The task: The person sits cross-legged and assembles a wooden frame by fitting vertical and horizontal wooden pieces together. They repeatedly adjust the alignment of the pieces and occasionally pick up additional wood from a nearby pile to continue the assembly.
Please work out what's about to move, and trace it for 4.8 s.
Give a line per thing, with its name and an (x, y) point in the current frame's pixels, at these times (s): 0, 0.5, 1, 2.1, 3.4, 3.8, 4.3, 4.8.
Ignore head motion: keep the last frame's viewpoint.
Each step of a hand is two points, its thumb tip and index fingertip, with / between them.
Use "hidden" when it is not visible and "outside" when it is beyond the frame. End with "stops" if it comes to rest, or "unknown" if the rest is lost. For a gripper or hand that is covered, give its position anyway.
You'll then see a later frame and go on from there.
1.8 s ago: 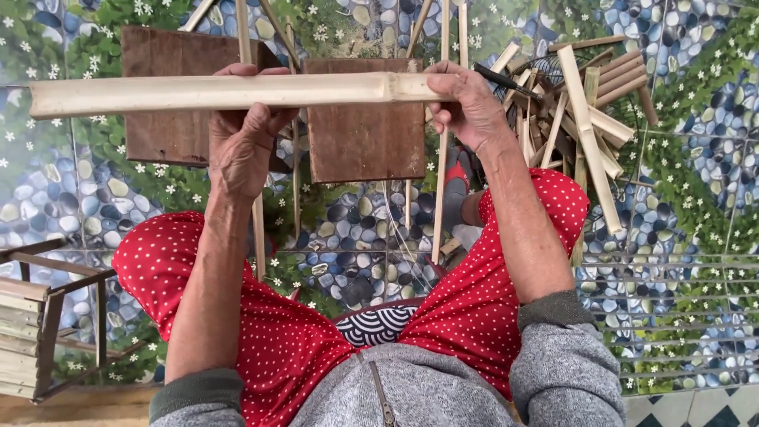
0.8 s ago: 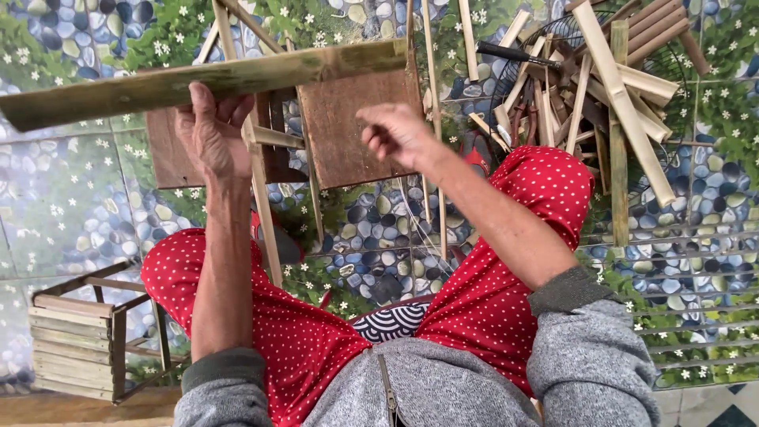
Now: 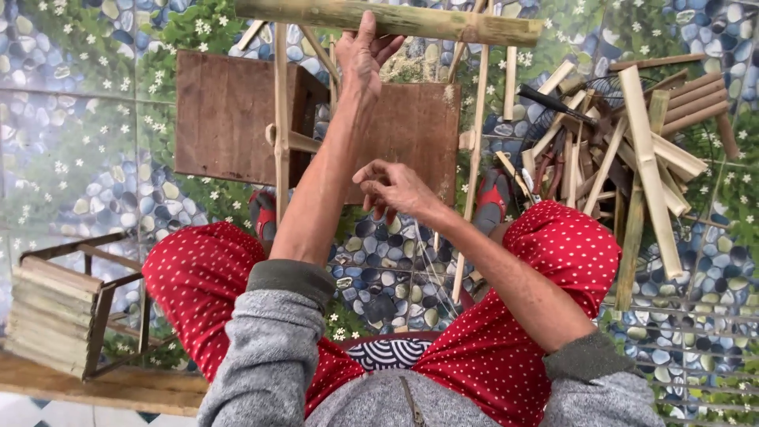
left hand: (371, 16)/(370, 22) (368, 9)/(363, 24) (299, 123)/(303, 111) (278, 128)/(271, 108) (269, 126)/(278, 105) (266, 127)/(275, 105) (264, 126)/(276, 104) (260, 127)/(277, 106)
right hand: (361, 184)/(358, 181) (362, 188)/(362, 193) (463, 108)/(479, 92) (466, 109)/(481, 100) (468, 112)/(480, 95) (469, 112)/(480, 95) stops

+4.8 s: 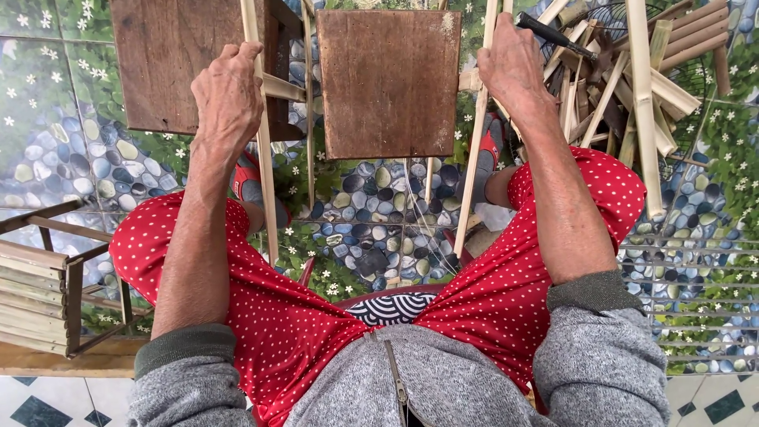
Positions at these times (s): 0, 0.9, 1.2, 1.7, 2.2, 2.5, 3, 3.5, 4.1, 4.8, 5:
right hand: (491, 53)/(497, 31) (486, 51)/(499, 25) (487, 52)/(500, 25) (484, 53)/(495, 29) (485, 51)/(499, 25) (481, 54)/(497, 25) (486, 53)/(500, 17) (489, 54)/(500, 13) (494, 55)/(491, 46) (499, 58)/(492, 45) (502, 58)/(497, 38)

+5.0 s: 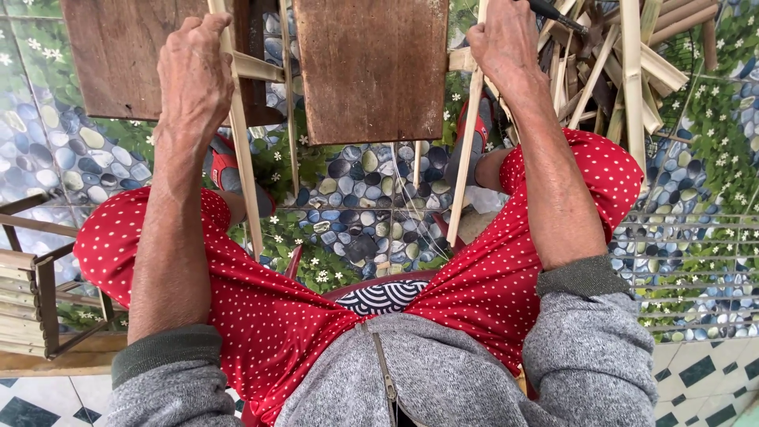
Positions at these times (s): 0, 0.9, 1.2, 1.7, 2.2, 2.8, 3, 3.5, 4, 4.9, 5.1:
right hand: (493, 33)/(488, 11) (485, 31)/outside (486, 30)/outside (482, 32)/outside (482, 31)/outside (486, 33)/outside (486, 33)/outside (483, 33)/outside (491, 35)/outside (490, 31)/outside (487, 28)/outside

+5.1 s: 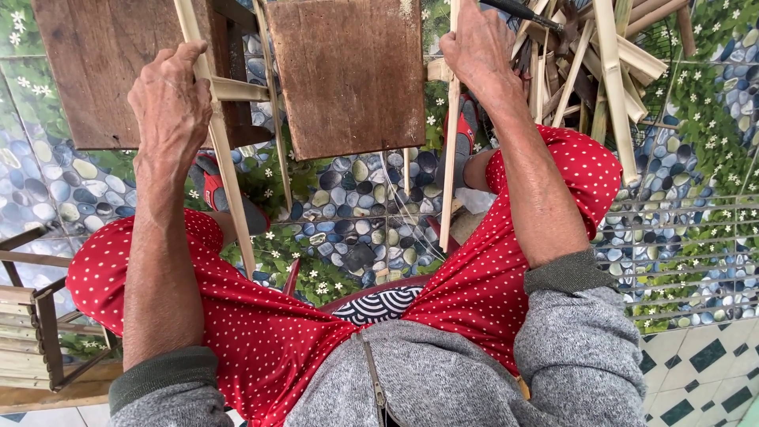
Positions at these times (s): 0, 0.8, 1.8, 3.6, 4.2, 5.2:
bamboo side frame: (454, 75) (453, 75) (455, 70) (465, 86) stops
left hand: (191, 84)/(204, 40) (197, 78)/(209, 43) (206, 73)/(194, 27) (175, 52)/(184, 55) (198, 43)/(195, 43) (198, 40)/(201, 36)
right hand: (458, 35)/outside (460, 37)/outside (437, 22)/outside outside (433, 2)/(425, 11) (408, 26)/(404, 34)

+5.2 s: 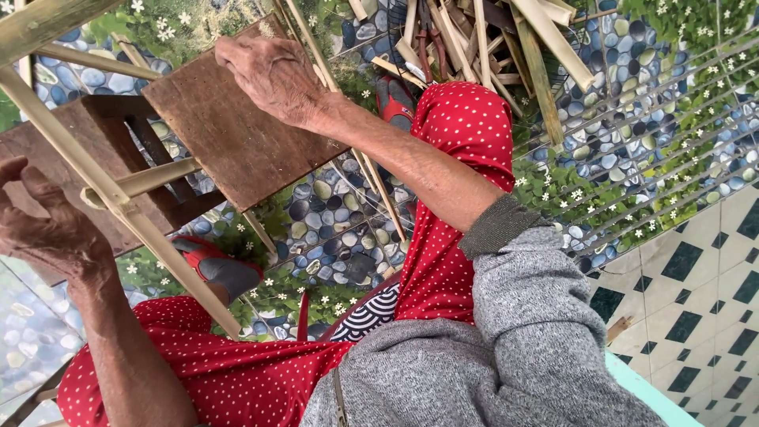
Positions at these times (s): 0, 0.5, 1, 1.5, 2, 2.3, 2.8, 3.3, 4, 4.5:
right hand: (232, 56)/(231, 65) (231, 62)/(231, 70) (224, 68)/(236, 77) (231, 66)/(237, 72) (240, 59)/(240, 67) (236, 57)/(232, 64) (235, 54)/(231, 62) (237, 58)/(227, 62) (241, 41)/(228, 31) (300, 35)/outside

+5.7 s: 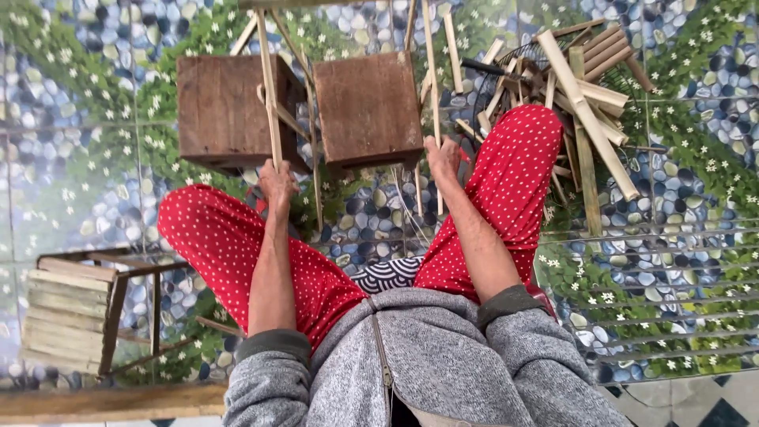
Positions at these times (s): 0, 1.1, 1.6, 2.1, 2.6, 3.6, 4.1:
wide split bamboo slat: (320, 2) (320, 2) outside outside hidden hidden hidden
bamboo side frame: (273, 109) (261, 90) (261, 88) (249, 79) (237, 82) outside outside
bamboo side frame: (433, 89) (432, 56) (449, 53) (443, 52) (447, 42) outside outside
left hand: (285, 164)/(285, 167) (278, 152)/(278, 153) (272, 146)/(274, 152) (269, 146)/(272, 148) (257, 160)/(262, 152) (103, 93)/(115, 83) (12, 94)/(32, 71)
right hand: (430, 136)/(432, 143) (431, 126)/(433, 134) (438, 119)/(441, 124) (430, 120)/(433, 128) (438, 115)/(442, 121) (579, 8)/(548, 31) outside

